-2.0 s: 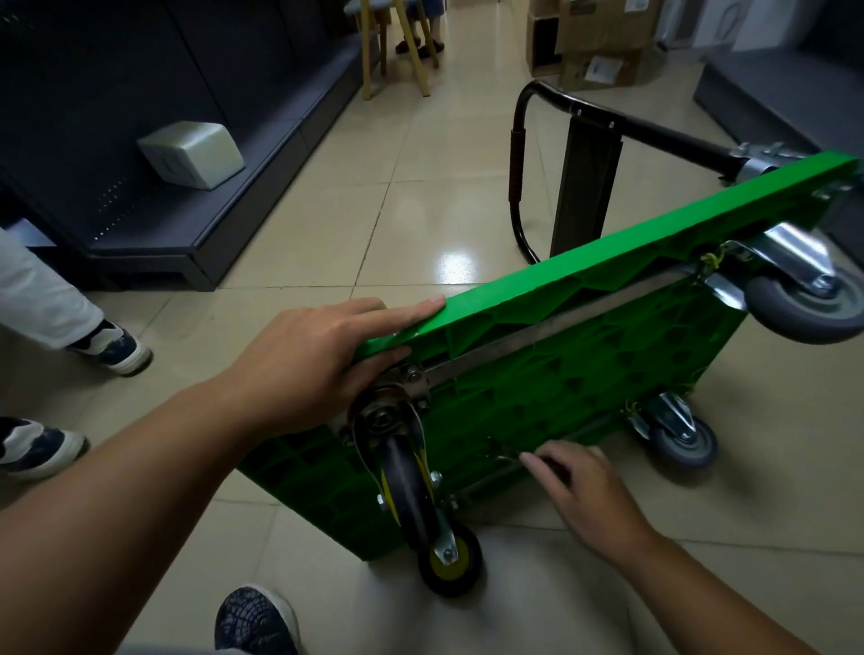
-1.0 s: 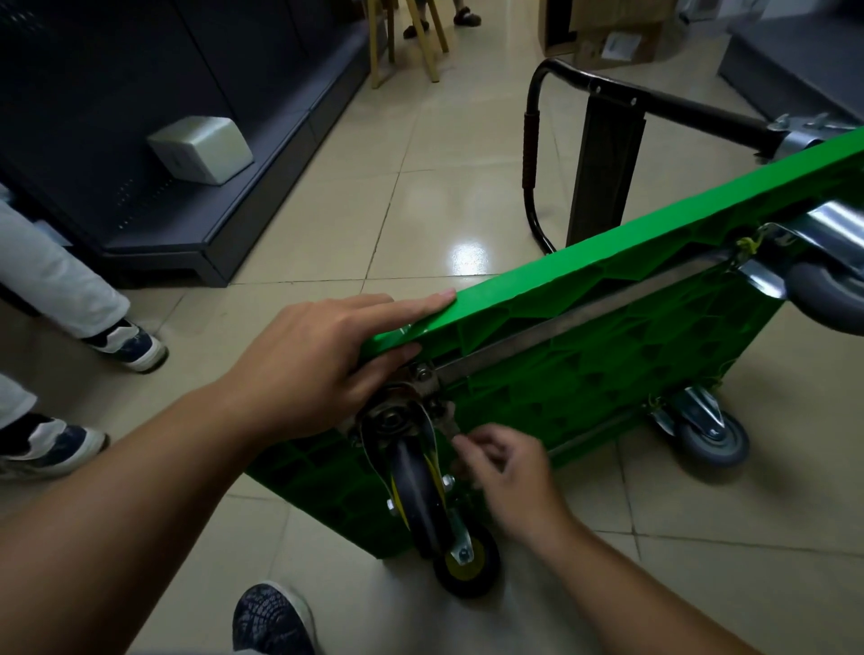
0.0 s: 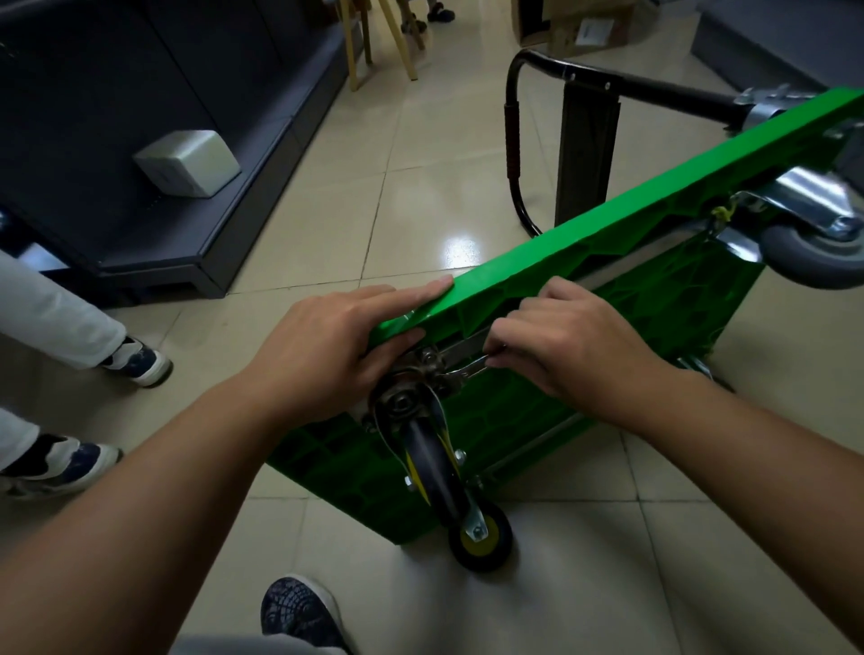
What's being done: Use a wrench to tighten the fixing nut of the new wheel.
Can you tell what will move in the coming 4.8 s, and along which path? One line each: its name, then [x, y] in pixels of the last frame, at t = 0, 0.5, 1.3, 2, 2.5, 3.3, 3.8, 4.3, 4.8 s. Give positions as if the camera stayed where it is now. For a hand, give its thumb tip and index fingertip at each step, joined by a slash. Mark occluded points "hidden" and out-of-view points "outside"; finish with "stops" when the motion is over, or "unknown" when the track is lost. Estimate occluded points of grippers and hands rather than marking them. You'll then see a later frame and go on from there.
silver open-end wrench: [477, 366] [455, 413] [485, 375] [473, 410] [497, 389] [475, 399] [505, 380] [482, 366] [477, 378]
green platform cart: [567, 331] [561, 327] [562, 318] [550, 329] [551, 330] [541, 335] [546, 329] [543, 322] [543, 320]
right hand: [490, 357]/[500, 350] [454, 427]/[455, 434] [498, 370]/[511, 363] [478, 422]/[477, 425] [514, 382]/[529, 385] [480, 408]/[478, 409] [517, 379]/[527, 377] [497, 364]/[503, 355] [493, 372]/[501, 368]

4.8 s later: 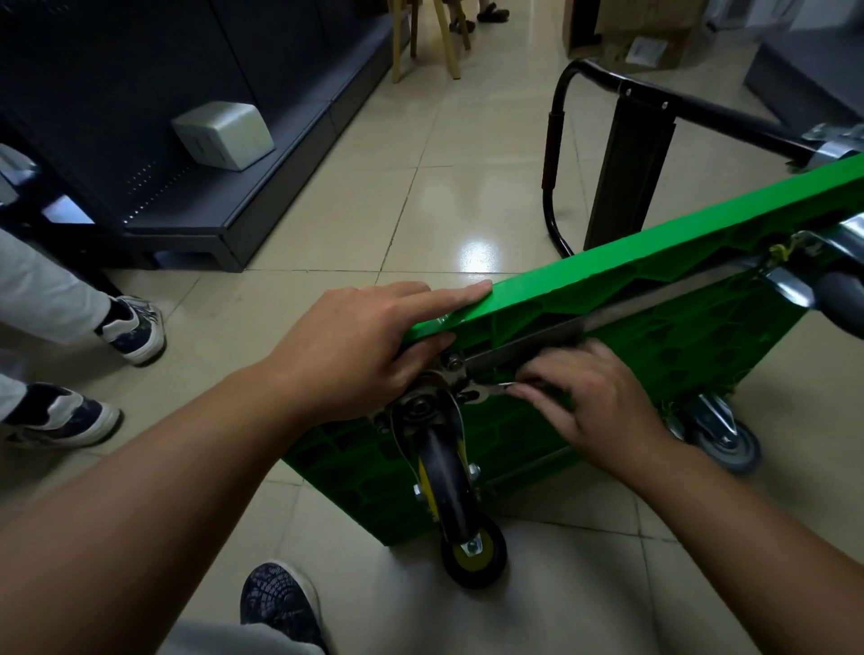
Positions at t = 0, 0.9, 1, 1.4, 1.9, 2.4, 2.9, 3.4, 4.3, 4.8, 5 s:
silver open-end wrench: [498, 390] [502, 379] [495, 376] [497, 396] [510, 416] [500, 378] [498, 385] [489, 431] [484, 402] [536, 438] [510, 397]
green platform cart: [585, 340] [590, 344] [588, 345] [590, 343] [587, 344] [592, 347] [583, 341] [586, 347] [582, 351] [577, 356] [582, 346]
right hand: [517, 385]/[525, 383] [512, 375]/[526, 371] [507, 377]/[521, 372] [505, 402]/[513, 401] [520, 424]/[522, 423] [514, 376]/[516, 368] [512, 375]/[516, 375] [489, 440]/[484, 447] [490, 407]/[499, 424] [546, 440]/[547, 443] [525, 398]/[534, 391]

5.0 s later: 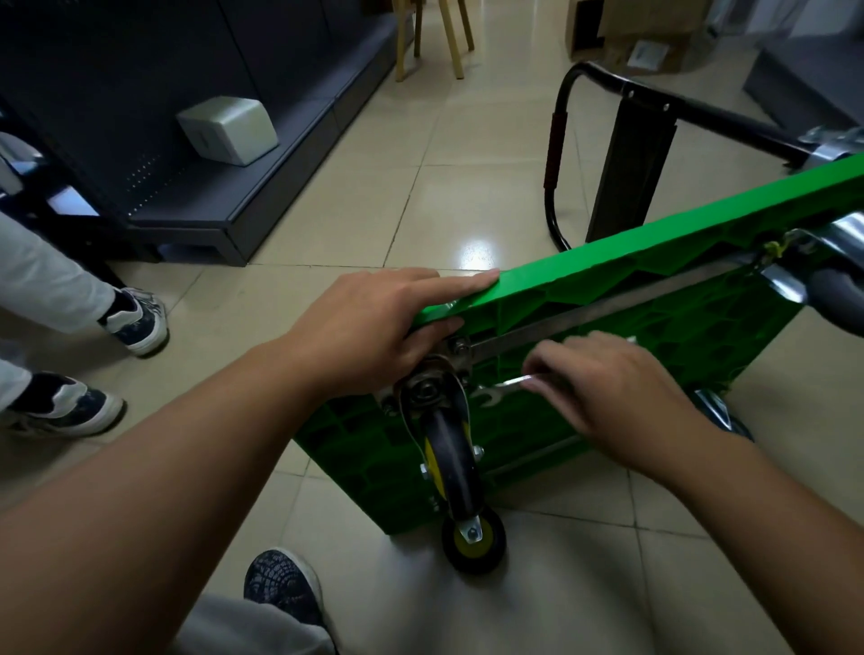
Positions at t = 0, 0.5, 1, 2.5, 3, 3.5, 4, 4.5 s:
silver open-end wrench: [514, 384] [495, 384] [514, 416] [539, 456] [502, 368] [472, 404] [519, 387] [506, 367]
right hand: [529, 385]/[538, 379] [506, 387]/[513, 386] [517, 422]/[518, 433] [527, 451]/[545, 454] [505, 372]/[521, 354] [463, 413]/[473, 440] [552, 397]/[534, 379] [530, 363]/[537, 360]

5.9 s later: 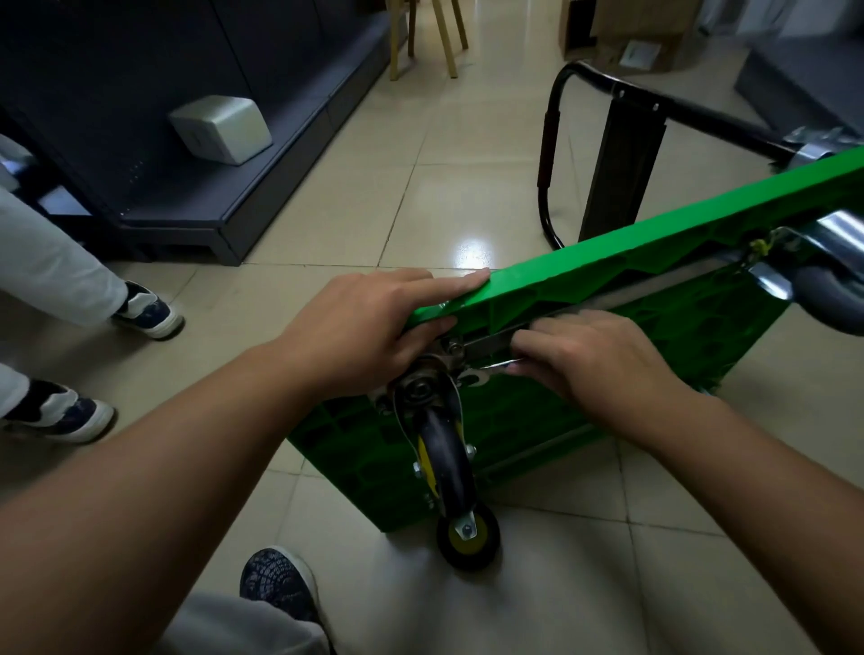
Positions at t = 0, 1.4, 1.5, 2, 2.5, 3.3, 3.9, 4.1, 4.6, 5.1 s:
silver open-end wrench: [498, 367] [486, 373] [486, 375] [468, 420] [494, 379] [487, 379] [523, 469] [523, 408] [493, 375] [489, 384]
right hand: [513, 367]/[528, 358] [486, 372]/[510, 372] [494, 374]/[518, 381] [464, 427]/[464, 466] [500, 383]/[524, 384] [499, 377]/[520, 387] [518, 460]/[531, 468] [535, 413]/[546, 406] [506, 360]/[527, 365] [493, 384]/[514, 390]

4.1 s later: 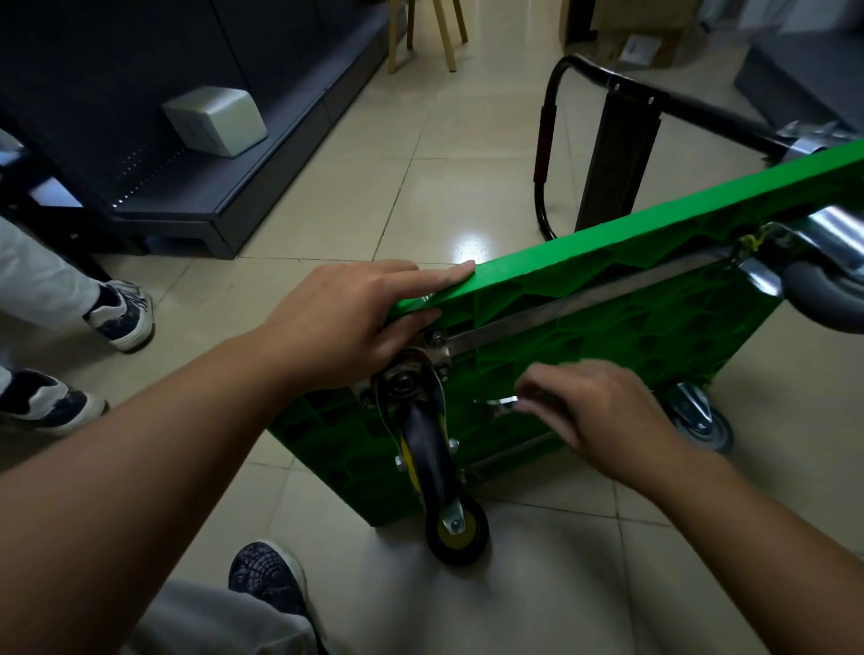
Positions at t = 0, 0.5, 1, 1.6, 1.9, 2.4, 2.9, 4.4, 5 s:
silver open-end wrench: [508, 402] [477, 369] [475, 378] [516, 470] [483, 350] [479, 366] [465, 422] [493, 403] [481, 325]
green platform cart: [564, 330] [563, 326] [559, 324] [558, 330] [562, 326] [554, 328] [558, 328] [555, 334] [540, 359]
left hand: [436, 309]/[472, 254] [433, 310]/[470, 255] [432, 307]/[469, 254] [433, 308]/[470, 253] [435, 310]/[474, 255] [433, 309]/[470, 254] [433, 308]/[470, 252] [430, 317]/[465, 256] [359, 343]/[394, 270]
right hand: [520, 408]/[531, 400] [490, 354]/[512, 359] [479, 378]/[500, 384] [504, 474]/[527, 471] [493, 348]/[516, 342] [483, 368]/[507, 367] [462, 428]/[483, 444] [492, 408]/[517, 424] [474, 331]/[520, 318]

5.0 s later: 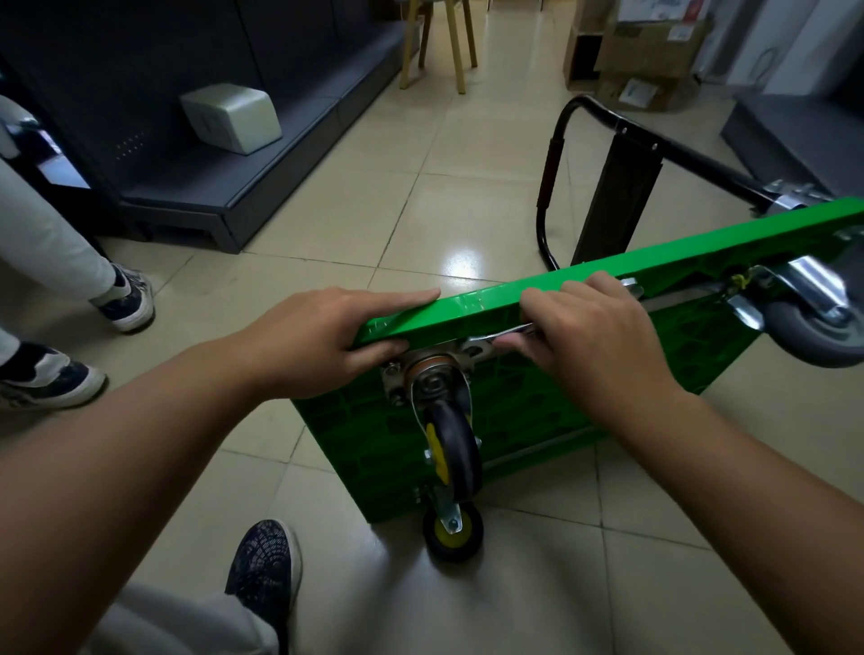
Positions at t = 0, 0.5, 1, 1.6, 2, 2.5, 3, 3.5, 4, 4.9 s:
silver open-end wrench: [510, 334] [500, 352] [500, 356] [438, 295] [429, 301] [429, 341] [452, 339] [424, 333] [447, 344] [385, 476]
green platform cart: [564, 366] [557, 362] [552, 355] [528, 376] [527, 376] [533, 370] stops
left hand: [401, 341]/[440, 279] [396, 335]/[430, 280] [398, 336]/[430, 282] [367, 360]/[394, 319] [353, 350]/[382, 328] [348, 350]/[385, 325] [348, 345]/[383, 319] stops
right hand: [503, 338]/[546, 330] [493, 356]/[517, 368] [489, 358]/[506, 373] [417, 312]/[421, 313] [414, 310]/[415, 318] [432, 329]/[472, 306] [450, 331]/[511, 323] [422, 322]/[479, 289] [453, 330]/[511, 328] [397, 497]/[388, 541]

